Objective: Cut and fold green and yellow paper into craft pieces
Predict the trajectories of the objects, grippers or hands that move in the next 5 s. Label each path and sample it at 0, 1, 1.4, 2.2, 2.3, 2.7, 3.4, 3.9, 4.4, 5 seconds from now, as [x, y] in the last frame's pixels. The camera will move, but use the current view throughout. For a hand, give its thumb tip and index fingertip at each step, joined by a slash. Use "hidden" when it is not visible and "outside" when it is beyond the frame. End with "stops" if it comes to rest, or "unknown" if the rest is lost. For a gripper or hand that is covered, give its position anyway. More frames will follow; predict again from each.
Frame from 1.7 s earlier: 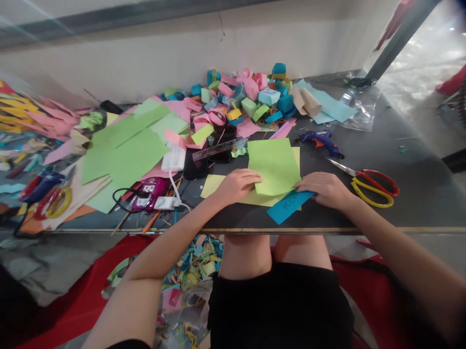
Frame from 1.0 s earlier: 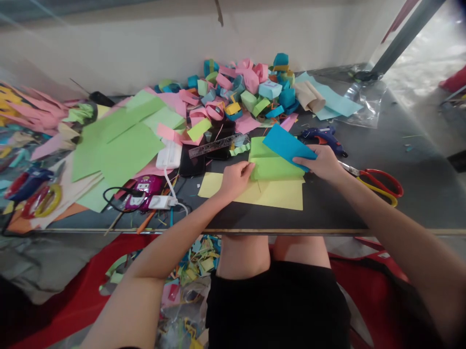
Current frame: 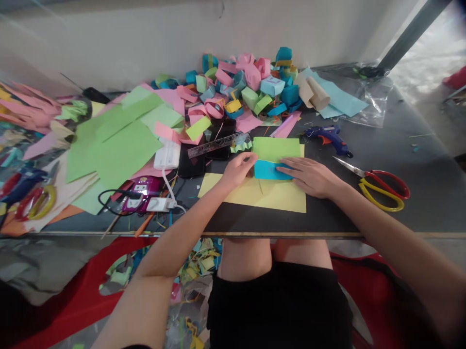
left hand: [256, 158]/[256, 158] [260, 162]/[258, 164] [260, 160]/[259, 164] [259, 160]/[259, 163] [259, 160]/[259, 163] [257, 157]/[257, 161] [257, 160]/[258, 166] [258, 166]/[256, 158] [252, 170]/[259, 163] [255, 171]/[260, 171]
right hand: [293, 178]/[276, 169] [298, 162]/[297, 162] [304, 154]/[309, 169] [304, 155]/[302, 165] [303, 156]/[303, 166] [304, 155]/[306, 168] [306, 160]/[307, 169] [304, 169]/[300, 170] stops

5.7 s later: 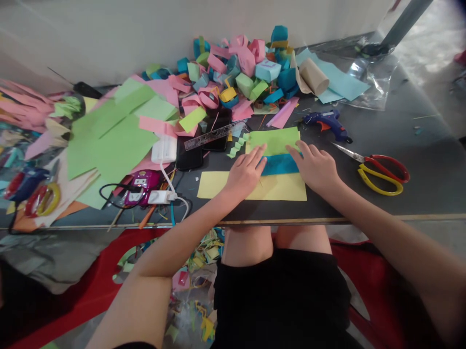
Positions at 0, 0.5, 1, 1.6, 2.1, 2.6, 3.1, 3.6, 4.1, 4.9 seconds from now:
left hand: [260, 167]/[266, 162] [256, 175]/[262, 160] [258, 171]/[263, 161] [255, 172]/[262, 161] [259, 174]/[264, 160] [260, 178]/[262, 160] [255, 172]/[262, 159] [266, 173]/[273, 169] [263, 179]/[269, 172] [255, 186]/[265, 173]
right hand: [301, 159]/[288, 147] [301, 158]/[289, 150] [300, 156]/[290, 150] [263, 184]/[259, 161] [287, 179]/[282, 160] [274, 188]/[273, 160] [283, 191]/[279, 160] [285, 192]/[280, 160] [290, 189]/[281, 162] [275, 192]/[264, 170]

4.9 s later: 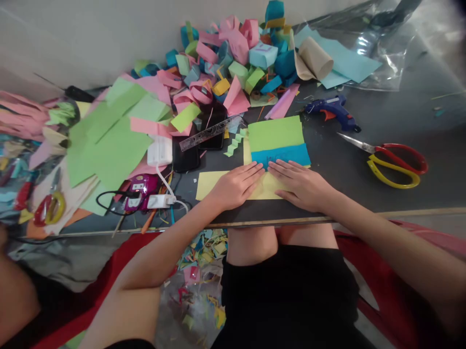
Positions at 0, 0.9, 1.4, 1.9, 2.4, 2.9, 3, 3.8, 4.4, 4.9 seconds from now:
blue paper strip with writing: [280, 156] [280, 160] [279, 162] [277, 159] [277, 160] [276, 161] [277, 161] [283, 156] [279, 162] [106, 25]
left hand: [255, 185]/[266, 170] [252, 183]/[260, 175] [268, 166]/[272, 155] [264, 169]/[269, 150] [261, 170]/[269, 150] [260, 169]/[267, 149] [261, 169]/[268, 149] [261, 170]/[267, 150] [266, 173]/[268, 153] [117, 69]/[146, 109]
right hand: [276, 190]/[264, 167] [302, 183]/[294, 172] [293, 163]/[281, 155] [299, 165]/[284, 148] [300, 168]/[283, 152] [300, 167]/[283, 161] [300, 168]/[284, 160] [263, 193]/[258, 156] [309, 169]/[295, 155] [285, 173]/[281, 134]

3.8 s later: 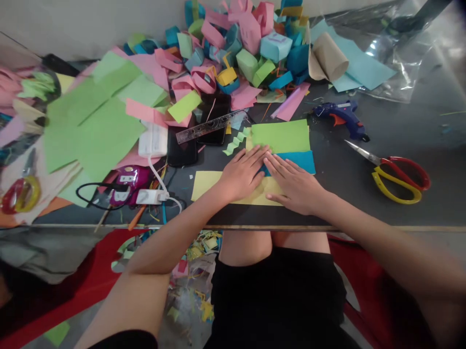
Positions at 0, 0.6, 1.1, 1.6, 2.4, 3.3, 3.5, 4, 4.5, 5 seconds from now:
blue paper strip with writing: [288, 160] [283, 166] outside [201, 100] [198, 106] stops
lime green paper sheet: [281, 144] [280, 148] [281, 151] [282, 151] [280, 150] [283, 151] [281, 151] [281, 149] [287, 138] [286, 129]
left hand: [262, 172]/[270, 152] [268, 176]/[270, 155] [105, 44]/[139, 96] [203, 118]/[201, 121] [258, 170]/[266, 161] [272, 173]/[262, 171] [276, 171]/[267, 167] [272, 161]/[271, 161] [280, 145]/[277, 142] [281, 134]/[278, 130]
right hand: [263, 197]/[260, 157] [314, 176]/[299, 159] [287, 178]/[287, 136] [310, 179]/[324, 132] [293, 175]/[286, 170] [284, 166]/[279, 171] [291, 167]/[289, 172] [285, 164]/[284, 165] [288, 150]/[291, 149] [293, 134]/[299, 131]

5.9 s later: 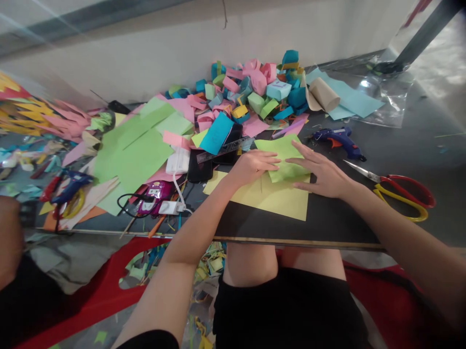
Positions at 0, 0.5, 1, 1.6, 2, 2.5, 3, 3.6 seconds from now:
lime green paper sheet: [283, 159] [284, 161] [282, 164] [281, 162] [279, 158] [277, 153] [280, 149] [273, 155]
left hand: [266, 165]/[277, 172] [284, 185]/[281, 162] [263, 174]/[273, 163] [272, 185]/[274, 181] [273, 179]/[274, 176] [271, 173]/[275, 172] [272, 174]/[274, 176] [272, 177]/[280, 173]
right hand: [291, 185]/[284, 167] [305, 171]/[299, 156] [302, 172]/[298, 173] [305, 164]/[305, 166] [295, 174]/[293, 175] [300, 168]/[297, 165] [275, 171]/[277, 179] [289, 166]/[289, 176]

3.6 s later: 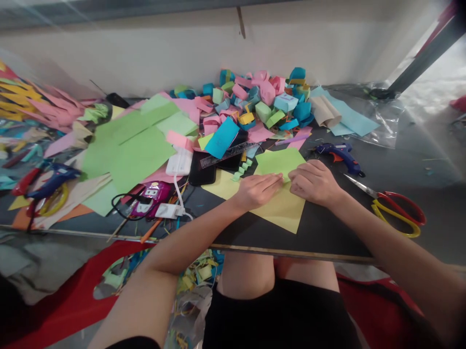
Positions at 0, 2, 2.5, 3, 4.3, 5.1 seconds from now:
lime green paper sheet: [280, 165] [308, 121] [300, 150] [302, 139] [324, 119] [296, 139]
left hand: [277, 186]/[286, 183] [245, 155]/[259, 145] [296, 140]/[298, 134] [296, 153]/[298, 150] [280, 141]/[263, 114] [269, 150]/[257, 164]
right hand: [295, 177]/[295, 187] [327, 136]/[324, 141] [300, 136]/[300, 136] [308, 148]/[309, 140] [346, 134]/[328, 140] [308, 158]/[303, 166]

